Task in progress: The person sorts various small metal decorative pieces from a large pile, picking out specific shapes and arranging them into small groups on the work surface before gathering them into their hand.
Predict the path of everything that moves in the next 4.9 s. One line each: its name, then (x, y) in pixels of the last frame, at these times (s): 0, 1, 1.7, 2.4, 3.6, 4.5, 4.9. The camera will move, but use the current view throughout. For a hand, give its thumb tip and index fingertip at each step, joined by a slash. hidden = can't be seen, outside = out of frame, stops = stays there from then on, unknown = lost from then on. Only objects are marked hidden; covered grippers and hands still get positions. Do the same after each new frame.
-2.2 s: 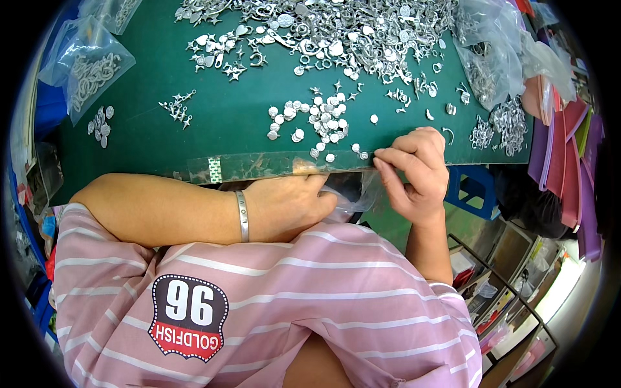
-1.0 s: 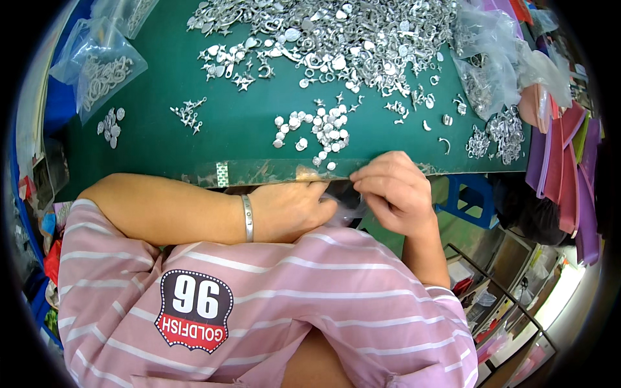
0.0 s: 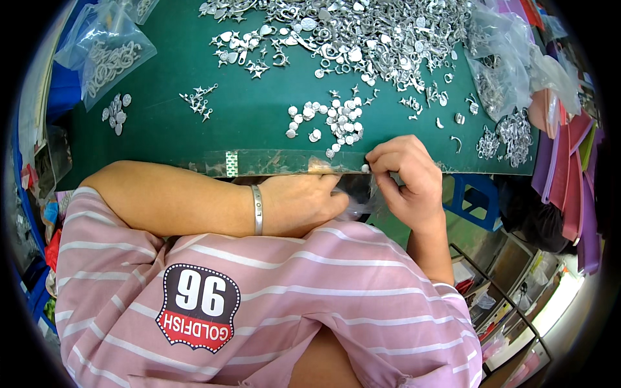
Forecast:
right hand: (374, 171)/(378, 165) (387, 160)/(388, 156) (377, 170)/(375, 165) (373, 196)/(366, 193) (344, 171)/(344, 164) (373, 194)/(362, 185) (376, 153)/(375, 145)

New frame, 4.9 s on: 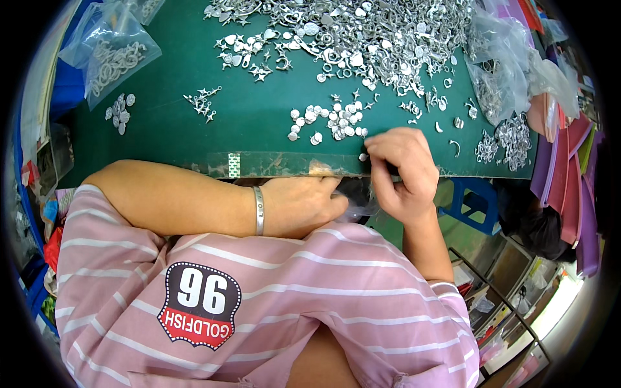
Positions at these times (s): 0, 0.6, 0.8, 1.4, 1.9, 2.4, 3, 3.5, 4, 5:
small round silver charm: hidden hidden hidden hidden (359, 140) (365, 160) (365, 160) (365, 160) (365, 160) hidden
small round silver charm: hidden hidden hidden hidden hidden hidden (390, 141) (372, 174) hidden hidden
right hand: (375, 156)/(374, 148) (367, 134)/(370, 130) (388, 145)/(383, 134) (379, 147)/(370, 135) (366, 145)/(370, 138) (375, 141)/(380, 137) (396, 149)/(402, 148) (384, 177)/(390, 178) (365, 167)/(365, 161) (365, 179)/(360, 172)

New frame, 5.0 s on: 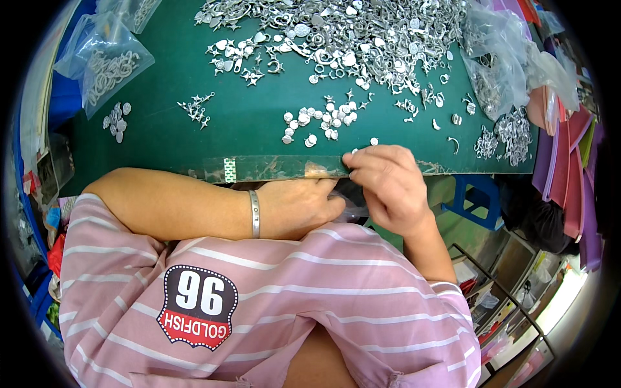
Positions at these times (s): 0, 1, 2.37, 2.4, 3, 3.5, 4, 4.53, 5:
left hand: (324, 221)/(324, 206) (322, 220)/(322, 208) (322, 219)/(323, 207) (321, 219)/(324, 207) (324, 221)/(325, 207) (319, 222)/(329, 205) (319, 227)/(335, 209) (328, 223)/(344, 205) (323, 225)/(338, 208)
right hand: (363, 179)/(357, 172) (372, 150)/(363, 138) (387, 145)/(392, 139) (387, 145)/(392, 138) (386, 144)/(386, 137) outside unknown

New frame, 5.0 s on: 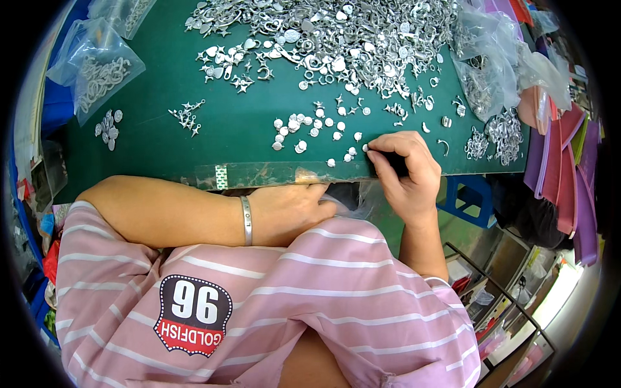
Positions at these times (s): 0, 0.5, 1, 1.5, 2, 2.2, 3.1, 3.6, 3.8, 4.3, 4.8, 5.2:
right hand: (374, 152)/(381, 148) (364, 162)/(362, 159) (360, 164)/(356, 159) (367, 159)/(370, 154) (381, 147)/(386, 145) (372, 163)/(377, 159) (372, 148)/(375, 147) (366, 146)/(366, 142) (357, 138)/(351, 128) (360, 145)/(363, 137) (371, 141)/(371, 138) (360, 189)/(351, 175)

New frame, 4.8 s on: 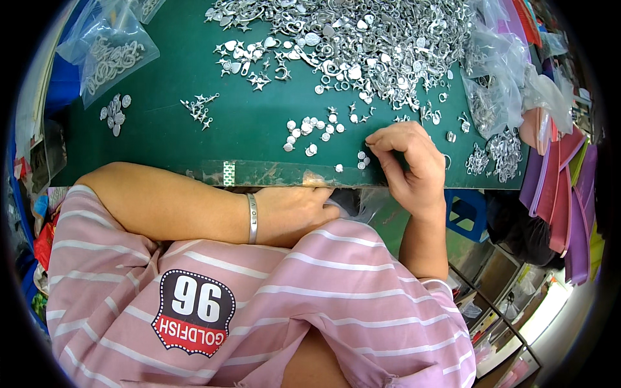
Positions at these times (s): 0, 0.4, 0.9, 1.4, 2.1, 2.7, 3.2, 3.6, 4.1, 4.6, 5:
small round silver charm: hidden hidden hidden hidden hidden hidden hidden hidden hidden (361, 95) (361, 151)
right hand: (377, 150)/(378, 147) (363, 196)/(357, 182) (348, 138)/(350, 132) (358, 123)/(364, 120) (369, 138)/(379, 140) (376, 115)/(380, 115) (374, 117)/(373, 112) (368, 107)/(368, 104) (366, 97)/(376, 94) (367, 106)/(374, 104) (377, 155)/(368, 142)

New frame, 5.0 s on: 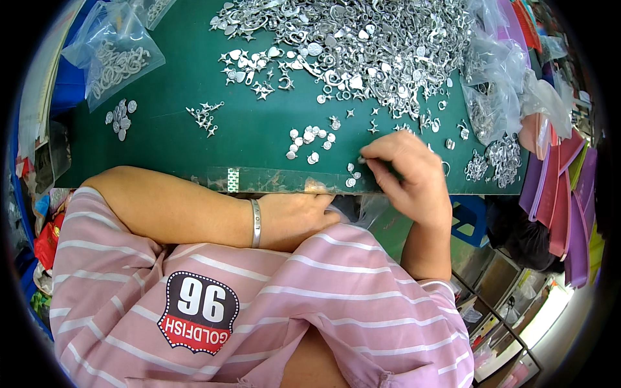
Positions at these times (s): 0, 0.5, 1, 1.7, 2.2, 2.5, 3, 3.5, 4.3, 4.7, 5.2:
small round silver charm: hidden hidden (337, 124) (337, 124) (337, 124) (343, 135) (353, 140) stops
small round silver charm: hidden hidden hidden hidden (315, 157) (315, 157) (315, 157) (315, 157) (317, 163) (338, 187) (337, 187)
right hand: (377, 163)/(369, 150) (352, 154)/(342, 140) (346, 155)/(345, 146) (350, 146)/(352, 146) (361, 142)/(364, 141) (354, 141)/(354, 137) (356, 193)/(352, 191) (342, 166)/(330, 156) (339, 175)/(328, 168) (354, 195)/(347, 187) (355, 199)/(355, 193)

